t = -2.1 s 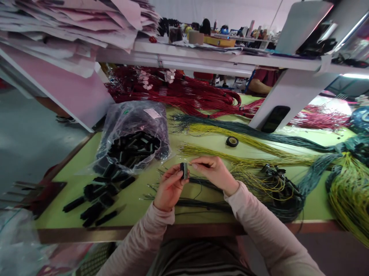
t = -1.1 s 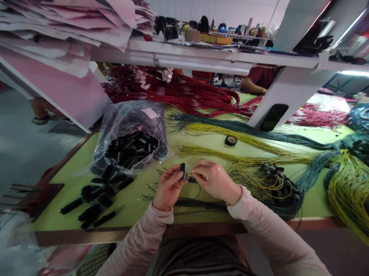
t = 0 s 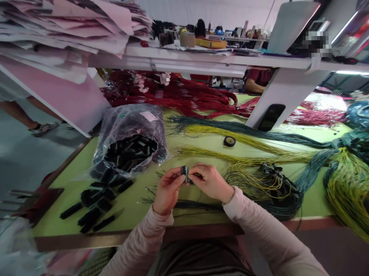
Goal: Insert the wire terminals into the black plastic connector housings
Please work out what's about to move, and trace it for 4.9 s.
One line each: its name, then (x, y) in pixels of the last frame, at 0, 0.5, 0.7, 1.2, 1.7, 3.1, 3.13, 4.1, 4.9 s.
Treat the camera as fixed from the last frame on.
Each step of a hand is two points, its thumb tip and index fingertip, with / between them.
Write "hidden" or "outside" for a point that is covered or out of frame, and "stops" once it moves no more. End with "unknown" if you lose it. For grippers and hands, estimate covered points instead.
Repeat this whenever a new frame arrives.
black connector housing: (184, 173) (183, 172) (180, 171) (306, 172) (302, 191) hidden hidden hidden hidden
black connector housing: (125, 186) (125, 186) (125, 186) (124, 186) (125, 183) (188, 168) (188, 168) (184, 169) (182, 170)
thin yellow wire: (228, 174) (227, 173) (227, 174) (271, 180) hidden hidden hidden hidden hidden
thin dark green wire: (199, 197) (199, 198) (197, 197) (281, 202) hidden hidden hidden hidden hidden
thin dark green wire: hidden hidden hidden hidden (206, 184) (221, 179) (220, 179) (219, 184) (218, 184)
left hand: (185, 177)/(182, 169) (184, 176)/(181, 169) (181, 174)/(178, 168) (133, 182)/(133, 178) (126, 184)/(126, 183) (183, 172)/(184, 164) (182, 172)/(184, 165) stops
right hand: (190, 175)/(189, 180) (190, 174)/(188, 179) (189, 175)/(188, 180) (285, 176)/(285, 174) (203, 179)/(202, 180) (192, 168)/(190, 171) (192, 168)/(190, 171) (191, 175)/(192, 181) (192, 175)/(189, 179)

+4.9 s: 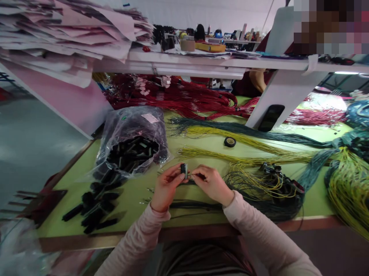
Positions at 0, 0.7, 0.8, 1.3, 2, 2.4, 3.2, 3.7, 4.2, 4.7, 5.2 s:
black connector housing: (184, 171) (185, 172) (184, 172) (177, 168) (176, 167) (178, 169) (182, 170) stops
thin dark green wire: (219, 184) (218, 185) (219, 184) (201, 177) (198, 176) (200, 178) (204, 186) (205, 187) (205, 190) stops
thin yellow wire: hidden hidden hidden (223, 158) (223, 162) (224, 164) (223, 166) (224, 166) (225, 166) (226, 167) (227, 170)
left hand: (185, 175)/(183, 164) (185, 177)/(183, 166) (186, 178)/(184, 167) (178, 170)/(176, 163) (176, 169)/(174, 163) (178, 172)/(177, 164) (182, 173)/(181, 164) stops
right hand: (193, 176)/(191, 179) (191, 178)/(188, 182) (191, 178)/(188, 183) (202, 160)/(202, 162) (192, 169)/(194, 173) (189, 166)/(188, 167) (191, 168)/(189, 170) (191, 171)/(190, 175) (191, 172)/(190, 177) (191, 172)/(189, 176) (191, 176)/(190, 180)

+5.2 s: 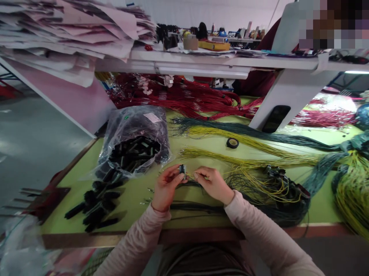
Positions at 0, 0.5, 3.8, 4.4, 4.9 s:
black connector housing: (182, 171) (297, 173) hidden hidden hidden
black connector housing: hidden hidden (131, 215) (140, 197) (140, 200)
thin dark green wire: (205, 194) (278, 205) hidden hidden hidden
thin yellow wire: (229, 172) (270, 187) hidden hidden hidden
thin dark green wire: hidden hidden (211, 195) (209, 188) (207, 189)
left hand: (184, 175)/(181, 166) (116, 187)/(112, 179) (143, 214)/(142, 208) (137, 200)/(143, 188) (141, 203)/(145, 189)
right hand: (192, 177)/(191, 181) (294, 185)/(296, 183) (188, 197)/(189, 197) (183, 186)/(179, 189) (173, 185)/(173, 187)

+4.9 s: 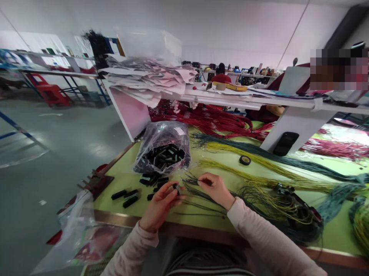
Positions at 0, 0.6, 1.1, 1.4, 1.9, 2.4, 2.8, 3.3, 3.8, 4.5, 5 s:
black connector housing: (176, 189) (187, 180) (196, 181) (196, 180) (197, 179) (207, 174) (209, 172) (205, 172) stops
thin dark green wire: (227, 189) (230, 185) (238, 190) (238, 189) (238, 188) (241, 188) (239, 186) (236, 184) (233, 186) (225, 183) (223, 182)
left hand: (178, 190)/(179, 183) (187, 183)/(183, 169) (195, 183)/(194, 172) (195, 182)/(195, 171) (198, 182)/(196, 171) (208, 178)/(206, 168) (209, 175)/(207, 167) (204, 174)/(203, 167) (205, 178)/(204, 168) (205, 174)/(203, 169) (204, 173)/(203, 168)
right hand: (200, 183)/(199, 184) (196, 174)/(193, 176) (206, 188)/(205, 191) (206, 187)/(205, 190) (208, 185)/(208, 189) (213, 180)/(211, 184) (213, 177)/(211, 181) (211, 177)/(208, 180) (209, 179)/(207, 183) (223, 163)/(223, 166) (219, 164)/(217, 165)

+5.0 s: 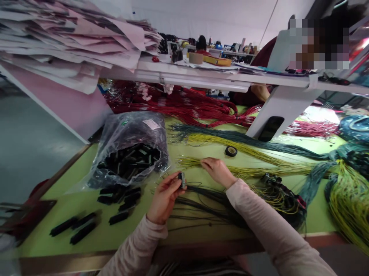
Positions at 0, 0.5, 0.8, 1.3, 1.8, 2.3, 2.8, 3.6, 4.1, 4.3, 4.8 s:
black connector housing: (182, 180) (181, 180) (182, 180) (182, 181) (183, 181) (185, 181) (186, 182) (297, 187) hidden hidden hidden
black connector housing: (119, 219) (119, 219) (119, 219) (119, 219) (119, 219) (119, 219) (119, 219) (119, 217) (118, 213) (125, 208) (142, 197)
thin dark green wire: (206, 189) (205, 195) (206, 196) (206, 199) (207, 200) (208, 205) (208, 205) (304, 229) hidden hidden hidden
thin yellow wire: (232, 169) (229, 176) (230, 177) (230, 179) (231, 180) (232, 180) (232, 181) (272, 196) hidden hidden hidden
left hand: (181, 181)/(180, 173) (180, 182)/(179, 171) (181, 183)/(180, 172) (181, 183)/(180, 172) (181, 183)/(180, 172) (185, 187)/(183, 174) (186, 185)/(184, 174) (130, 212)/(127, 202) (126, 210)/(126, 200) (134, 205)/(132, 199) (147, 202)/(141, 192)
right hand: (202, 163)/(200, 163) (189, 176)/(186, 178) (190, 179)/(190, 184) (191, 181)/(191, 187) (192, 181)/(192, 188) (190, 183)/(192, 191) (192, 183)/(190, 188) (295, 196)/(302, 202) (201, 184)/(199, 187) (195, 190)/(193, 189) (174, 195)/(168, 200)

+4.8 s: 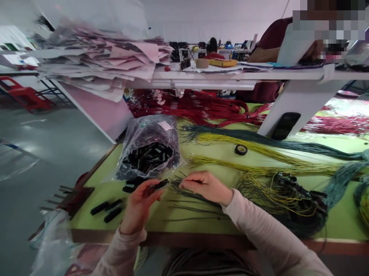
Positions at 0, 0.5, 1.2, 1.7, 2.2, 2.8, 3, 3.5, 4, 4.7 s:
black connector housing: (158, 186) (193, 170) (188, 169) (190, 171) (189, 169) (190, 170) (190, 171) (186, 168) stops
thin dark green wire: (219, 186) (229, 178) (219, 168) (221, 168) (220, 167) (218, 167) (218, 167) (212, 172) (211, 170) (211, 180)
thin yellow wire: hidden hidden hidden hidden hidden hidden hidden (240, 166) (243, 164) (233, 168)
left hand: (162, 191)/(157, 182) (190, 170)/(190, 162) (187, 171)/(189, 164) (190, 174)/(189, 165) (189, 173)/(187, 165) (190, 175)/(188, 165) (189, 174)/(188, 167) (187, 169)/(187, 164) stops
right hand: (183, 184)/(179, 189) (196, 165)/(192, 169) (197, 177)/(196, 183) (197, 178)/(198, 185) (196, 176)/(194, 180) (195, 179)/(193, 184) (195, 182)/(193, 186) (214, 159)/(213, 161) (215, 155)/(213, 158) (197, 166)/(194, 169)

